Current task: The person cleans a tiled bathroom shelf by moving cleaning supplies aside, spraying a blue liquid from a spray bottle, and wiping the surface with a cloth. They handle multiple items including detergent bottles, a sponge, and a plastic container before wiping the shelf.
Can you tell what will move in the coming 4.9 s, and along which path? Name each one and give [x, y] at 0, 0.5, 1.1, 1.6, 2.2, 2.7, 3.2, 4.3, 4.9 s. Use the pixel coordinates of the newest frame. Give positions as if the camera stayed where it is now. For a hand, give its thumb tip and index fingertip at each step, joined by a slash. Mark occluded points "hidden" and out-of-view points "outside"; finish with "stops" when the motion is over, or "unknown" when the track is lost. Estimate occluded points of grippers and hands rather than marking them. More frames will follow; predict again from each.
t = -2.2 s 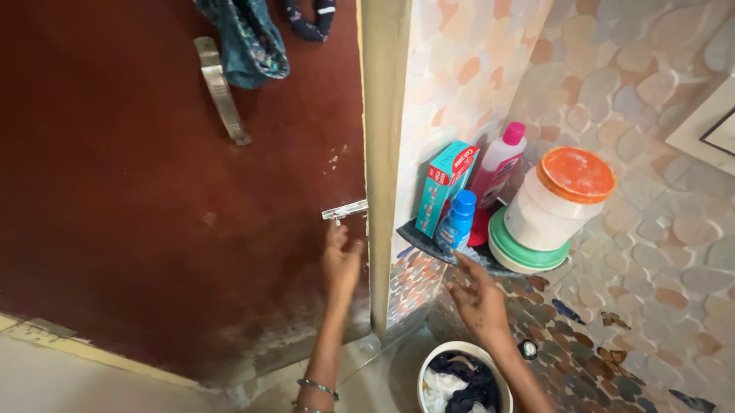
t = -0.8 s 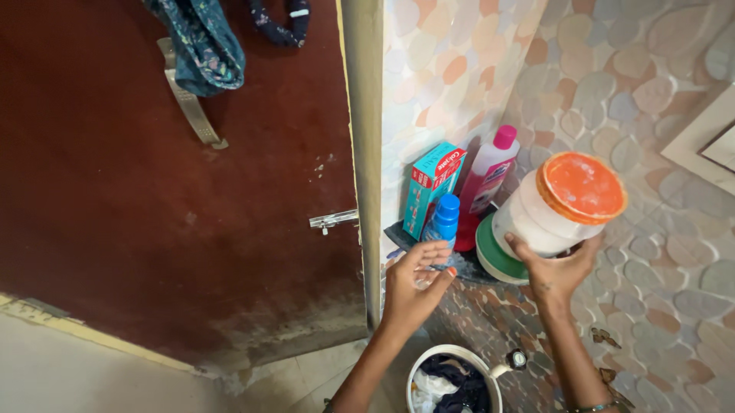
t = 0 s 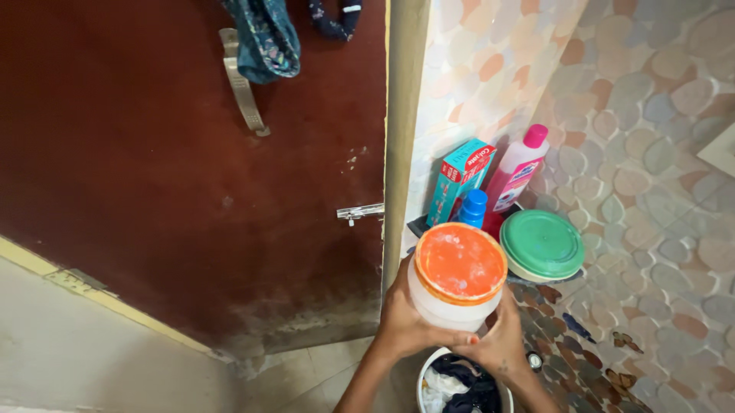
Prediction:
white powder jar with orange lid: [456, 281] [427, 305] [407, 324] [265, 366] outside outside outside hidden hidden
left hand: [474, 338]/[434, 247] [446, 353]/[414, 280] [430, 369]/[393, 297] [306, 394]/[245, 355] outside outside outside unknown
right hand: [448, 340]/[477, 271] [443, 369]/[453, 290] [426, 389]/[431, 302] [324, 404]/[289, 328] outside outside outside unknown

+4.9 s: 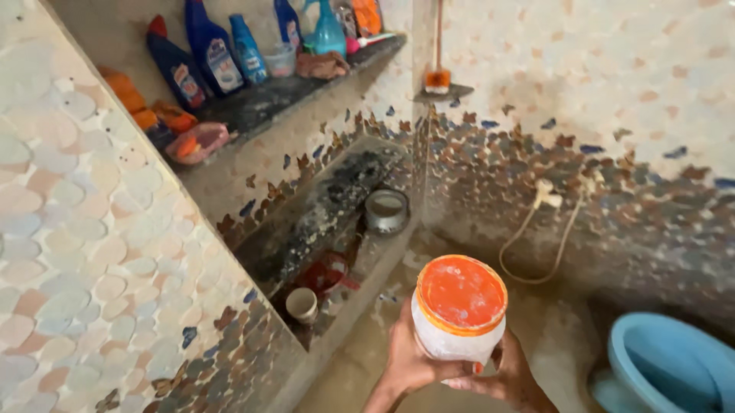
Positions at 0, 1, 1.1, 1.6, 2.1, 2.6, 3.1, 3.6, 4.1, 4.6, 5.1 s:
white powder jar with orange lid: [458, 311] [383, 201] [366, 188] [301, 125] [252, 97] [253, 94] [331, 194] [308, 167] [266, 88] [256, 89] [253, 80]
left hand: [473, 362]/[436, 285] [387, 213]/[359, 174] [371, 200]/[341, 156] [310, 132]/[277, 101] [268, 97]/[225, 79] [269, 91]/[220, 69] [333, 181]/[290, 176] [318, 145]/[271, 136] [292, 81]/[243, 71] [285, 81]/[241, 77] [288, 78]/[233, 72]
right hand: [457, 384]/[466, 307] [390, 248]/[392, 203] [375, 232]/[375, 191] [314, 164]/[309, 123] [271, 122]/[255, 82] [279, 129]/[263, 94] [355, 215]/[340, 202] [326, 190]/[314, 169] [296, 112]/[285, 71] [295, 104]/[282, 66] [307, 74]/[304, 52]

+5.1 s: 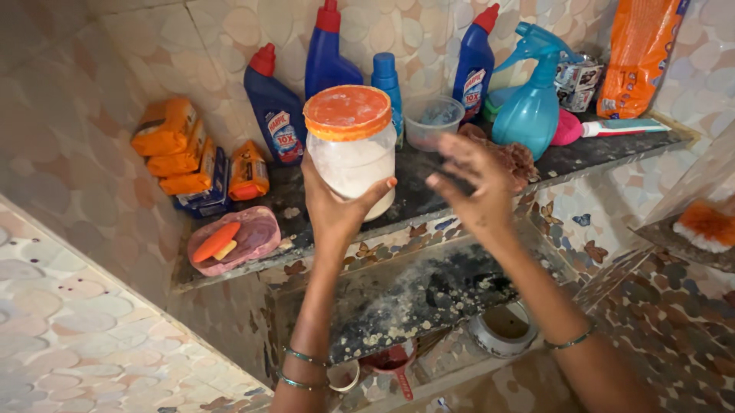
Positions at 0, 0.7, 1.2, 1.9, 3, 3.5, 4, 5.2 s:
blue spray bottle: [529, 106] [528, 93] [560, 208] outside outside [419, 403] [399, 398] [434, 325]
left hand: [391, 181]/[317, 140] [383, 181]/[302, 147] [428, 310]/[375, 260] outside outside outside/[407, 395] [367, 410]/[412, 390] [401, 330]/[445, 333]
right hand: [432, 178]/[448, 137] [494, 125]/[544, 95] [535, 264]/[555, 201] outside/[379, 370] outside/[384, 400] outside/[425, 369] [377, 403]/[383, 340] [416, 300]/[430, 280]

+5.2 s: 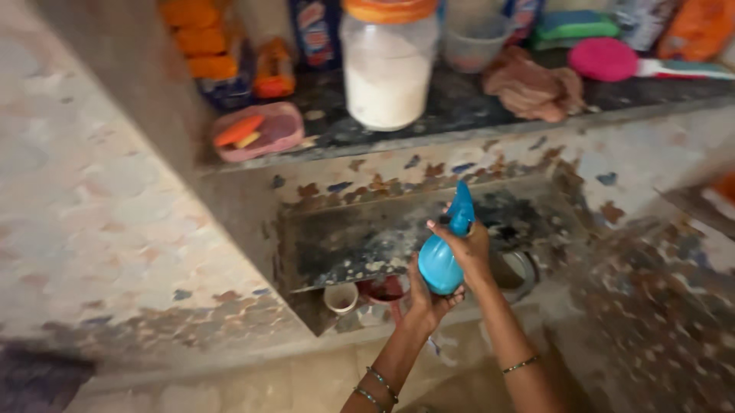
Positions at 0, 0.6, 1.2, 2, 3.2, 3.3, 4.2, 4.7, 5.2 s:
blue spray bottle: [444, 252] [593, 254] [672, 230] [595, 276] [404, 323] [391, 333] [430, 335] [501, 321] [581, 314]
left hand: [411, 255]/[453, 264] [543, 249]/[595, 278] [616, 219]/[659, 252] [551, 274]/[596, 297] [381, 336]/[423, 330] [374, 348]/[409, 338] [401, 348]/[444, 350] [467, 325]/[508, 338] [535, 310]/[575, 332]
right hand: [432, 224]/[448, 209] [600, 215]/[611, 220] [699, 185]/[713, 197] [601, 236]/[607, 249] [380, 296]/[388, 286] [362, 308]/[372, 295] [417, 298]/[424, 310] [499, 283]/[504, 297] [595, 273]/[596, 294]

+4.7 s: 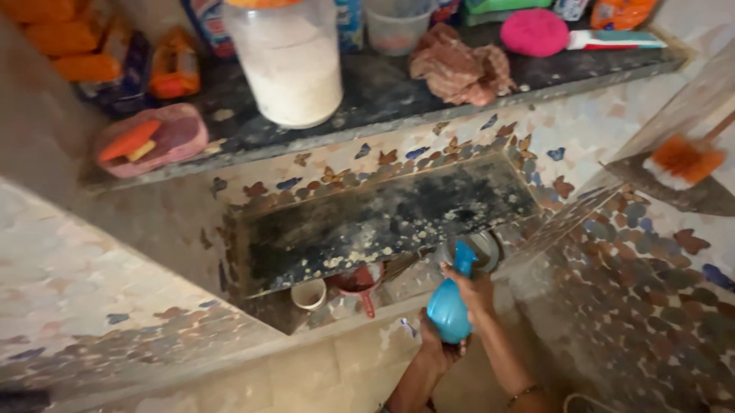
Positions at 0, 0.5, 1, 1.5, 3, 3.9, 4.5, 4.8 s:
blue spray bottle: [451, 303] [527, 288] [507, 309] [446, 314] [466, 266] [400, 247] [402, 238] [403, 235]
left hand: [422, 309]/[461, 318] [487, 287]/[525, 305] [483, 312]/[520, 327] [422, 323]/[456, 325] [417, 280]/[462, 274] [355, 265]/[401, 250] [368, 269]/[399, 232] [370, 268]/[400, 231]
right hand: [444, 266]/[452, 279] [535, 247]/[538, 268] [500, 273]/[501, 282] [430, 285]/[438, 290] [473, 253]/[469, 243] [399, 231]/[397, 206] [401, 222]/[406, 204] [414, 242]/[417, 206]

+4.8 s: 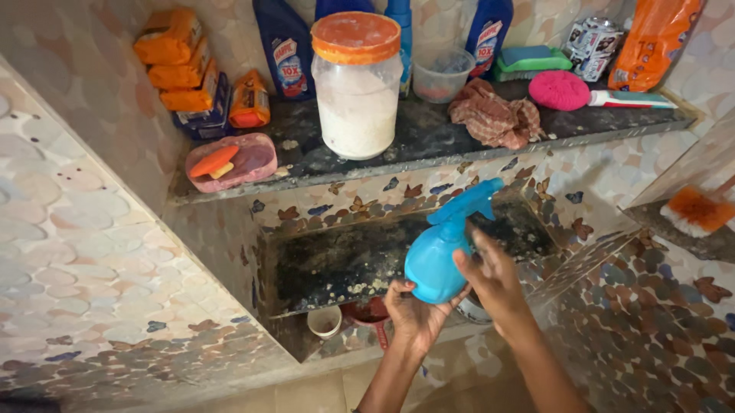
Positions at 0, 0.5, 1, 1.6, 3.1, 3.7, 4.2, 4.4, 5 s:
blue spray bottle: [442, 252] [448, 257] [466, 267] [456, 270] [447, 252] [441, 257] [458, 280] [456, 280] [457, 273]
left hand: [410, 281]/[435, 251] [415, 278]/[440, 252] [427, 284]/[453, 253] [422, 281]/[457, 264] [421, 277]/[431, 253] [396, 266]/[445, 262] [409, 276]/[463, 282] [409, 276]/[464, 280] [411, 282]/[449, 270]
right hand: [456, 256]/[457, 226] [495, 250]/[472, 205] [450, 206]/[451, 184] [476, 252]/[455, 215] [463, 233]/[498, 174] [505, 228]/[490, 204] [493, 268]/[453, 220] [485, 282]/[451, 223] [493, 261]/[471, 234]

